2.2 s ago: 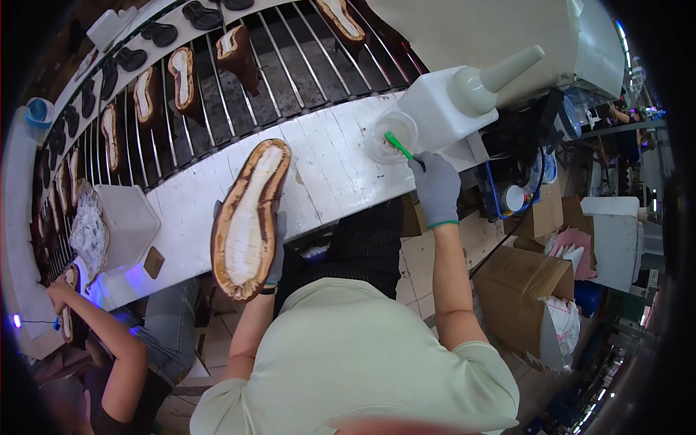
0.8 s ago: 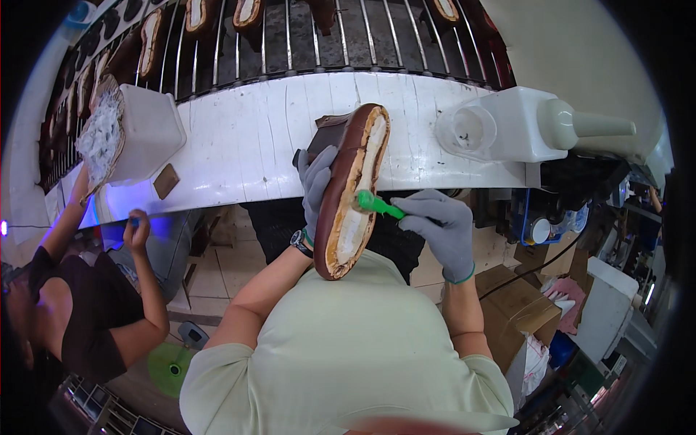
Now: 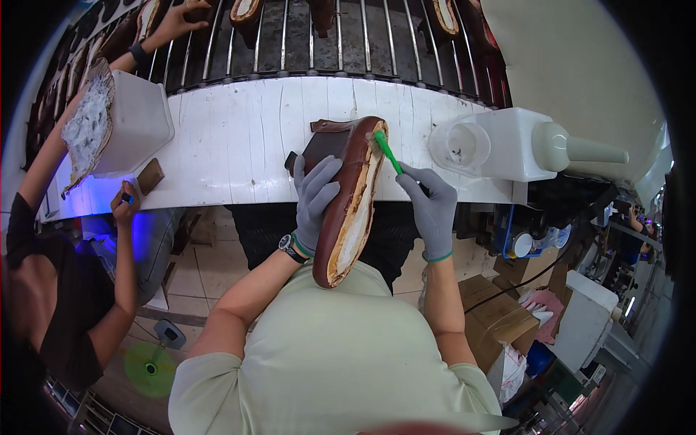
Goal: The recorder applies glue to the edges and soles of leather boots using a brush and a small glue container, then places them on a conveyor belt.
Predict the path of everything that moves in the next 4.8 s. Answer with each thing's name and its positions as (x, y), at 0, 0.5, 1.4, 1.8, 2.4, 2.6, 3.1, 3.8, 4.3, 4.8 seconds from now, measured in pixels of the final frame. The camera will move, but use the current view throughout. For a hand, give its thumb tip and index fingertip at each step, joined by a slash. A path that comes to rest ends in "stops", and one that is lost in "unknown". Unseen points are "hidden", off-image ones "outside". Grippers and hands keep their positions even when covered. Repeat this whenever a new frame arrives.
green toothbrush-style glue brush: (389, 156) (387, 180) (375, 226) (385, 196) (375, 245) (369, 238) (390, 253) (396, 177) (401, 161) (381, 209)
brown leather boot: (348, 199) (348, 200) (347, 202) (345, 202) (342, 197) (347, 201) (353, 227) (365, 184) (365, 182) (332, 170)
left hand: (362, 204)/(334, 182) (352, 198)/(337, 185) (359, 207)/(333, 188) (359, 205)/(330, 180) (359, 195)/(335, 170) (366, 199)/(344, 167) (369, 231)/(375, 182) (340, 228)/(378, 182) (342, 231)/(377, 180) (315, 212)/(346, 162)
right hand: (401, 178)/(403, 165) (406, 190)/(402, 186) (387, 240)/(385, 219) (395, 227)/(395, 205) (387, 256)/(383, 237) (388, 252)/(385, 232) (402, 266)/(403, 242) (437, 192)/(436, 171) (440, 191)/(440, 165) (417, 208)/(413, 188)

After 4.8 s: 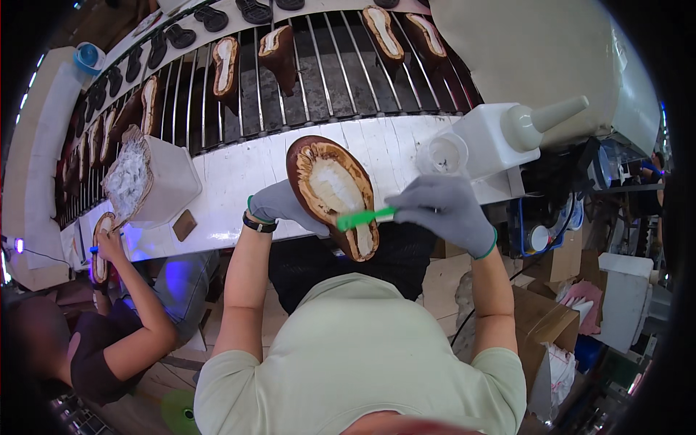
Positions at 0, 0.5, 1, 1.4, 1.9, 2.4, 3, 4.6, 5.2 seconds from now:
green toothbrush-style glue brush: (370, 216) (463, 175) (447, 170) (446, 168) (401, 239) (404, 185) (418, 119) (401, 203) (405, 259)
brown leather boot: (333, 198) (300, 179) (302, 205) (325, 205) (354, 209) (361, 209) (368, 202) (355, 210) (359, 225)
left hand: (324, 235)/(344, 191) (289, 199)/(294, 171) (266, 185)/(309, 178) (295, 181)/(326, 179) (333, 180)/(347, 173) (359, 197)/(355, 170) (378, 225)/(356, 165) (347, 188)/(352, 172) (352, 178)/(368, 184)
right hand: (401, 210)/(392, 194) (467, 190)/(468, 181) (457, 181)/(458, 179) (453, 179)/(441, 171) (422, 245)/(413, 224) (423, 201)/(417, 181) (435, 144)/(433, 127) (429, 220)/(418, 203) (427, 253)/(412, 240)

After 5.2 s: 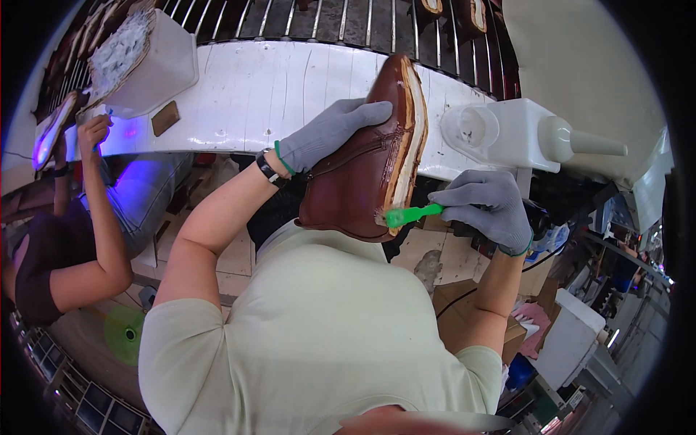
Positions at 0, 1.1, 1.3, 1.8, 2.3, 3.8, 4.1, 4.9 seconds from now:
green toothbrush-style glue brush: (419, 213) (424, 191) (428, 198) (426, 179) (424, 179) (404, 98) (384, 120) (419, 137)
brown leather boot: (372, 161) (363, 206) (362, 203) (364, 185) (364, 183) (334, 123) (341, 114) outside
left hand: (387, 106)/(392, 122) (420, 246)/(426, 230) (415, 242)/(420, 222) (402, 176)/(417, 153) (386, 129)/(399, 136) (310, 180)/(322, 108) (327, 168)/(324, 95) outside
right hand: (443, 215)/(433, 195) (442, 193)/(431, 173) (444, 197)/(434, 178) (449, 189)/(441, 167) (448, 188)/(438, 169) (411, 124)/(406, 114) (394, 139)/(384, 139) (420, 152)/(405, 140)

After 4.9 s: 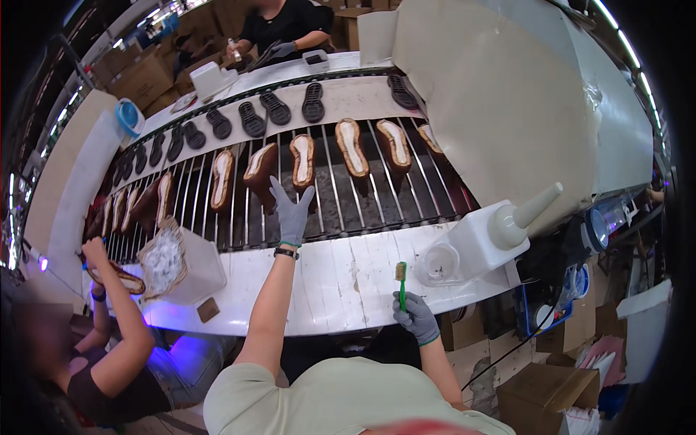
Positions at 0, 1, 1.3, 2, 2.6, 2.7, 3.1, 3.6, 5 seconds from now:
green toothbrush-style glue brush: (402, 289) (386, 296) (390, 298) (449, 275) (441, 272) (445, 279) (381, 313) (372, 331) (387, 284)
brown leather boot: (394, 147) (396, 153) (400, 160) (309, 303) (320, 315) (324, 317) (345, 326) (359, 331) (355, 330)
left hand: (311, 188)/(272, 177) (384, 128)/(389, 133) (382, 131)/(394, 138) (331, 309)/(313, 292) (337, 319)/(324, 298) (344, 323)/(334, 298) (319, 312)/(344, 300) (365, 330)/(340, 308) (374, 331)/(338, 319)
right hand: (406, 301)/(392, 296) (391, 309)/(376, 302) (394, 312)/(380, 306) (454, 289)/(458, 283) (448, 286)/(446, 284) (450, 286)/(444, 284) (397, 326)/(391, 312) (384, 344)/(381, 326) (400, 301)/(398, 293)

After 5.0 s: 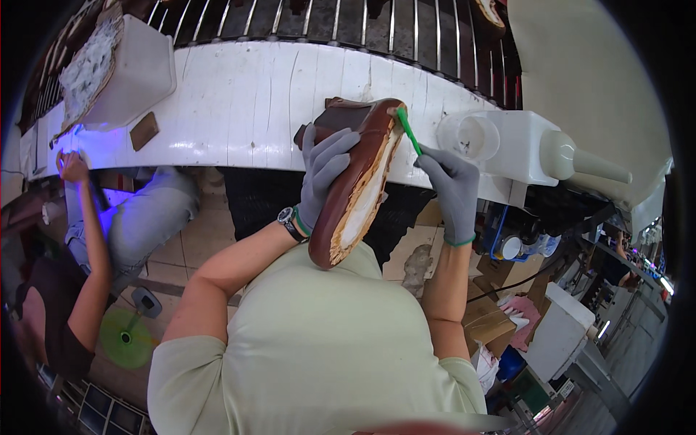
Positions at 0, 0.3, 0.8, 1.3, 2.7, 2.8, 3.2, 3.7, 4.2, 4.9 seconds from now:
green toothbrush-style glue brush: (410, 133) (398, 170) (382, 216) (390, 235) (435, 132) (486, 138) (464, 149) (479, 149) (425, 225) (457, 135)
brown leather boot: (357, 181) (357, 180) (356, 178) (361, 197) (368, 101) (357, 82) (315, 123) (348, 140) (384, 156) (397, 164)
left hand: (379, 189)/(346, 161) (372, 179)/(349, 155) (374, 176)/(361, 142) (379, 202)/(391, 151) (337, 133)/(371, 95) (332, 104)/(350, 74) (298, 94)/(332, 100) (326, 101)/(358, 111) (373, 116)/(384, 108) (409, 156)/(401, 105)
right hand: (422, 161)/(419, 150) (409, 198)/(409, 180) (400, 236)/(398, 210) (403, 248)/(408, 220) (469, 167)/(469, 146) (489, 163)/(494, 152) (467, 169)/(471, 168) (476, 171)/(465, 159) (447, 245)/(450, 217) (470, 168)/(476, 145)

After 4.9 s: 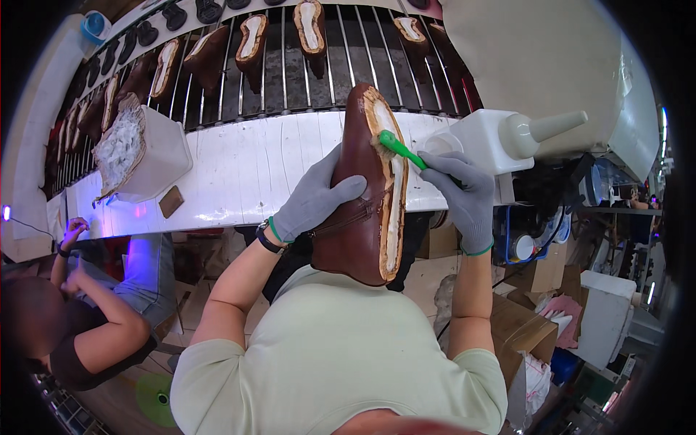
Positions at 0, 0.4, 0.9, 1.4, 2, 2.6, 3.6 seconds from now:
green toothbrush-style glue brush: (406, 153) (414, 118) (412, 141) (412, 182) (404, 192) (399, 239) (390, 220)
brown leather boot: (364, 190) (369, 190) (366, 193) (362, 197) (359, 189) (352, 205) (342, 250)
left hand: (365, 180)/(359, 145) (377, 204)/(361, 143) (368, 192)/(364, 149) (362, 180)/(362, 152) (351, 166)/(356, 146) (353, 161)/(366, 169) (393, 271)/(400, 261)
right hand: (426, 176)/(424, 155) (432, 144)/(430, 126) (436, 155)/(427, 137) (437, 192)/(426, 173) (432, 207)/(423, 188) (425, 243)/(412, 223) (409, 216)/(394, 202)

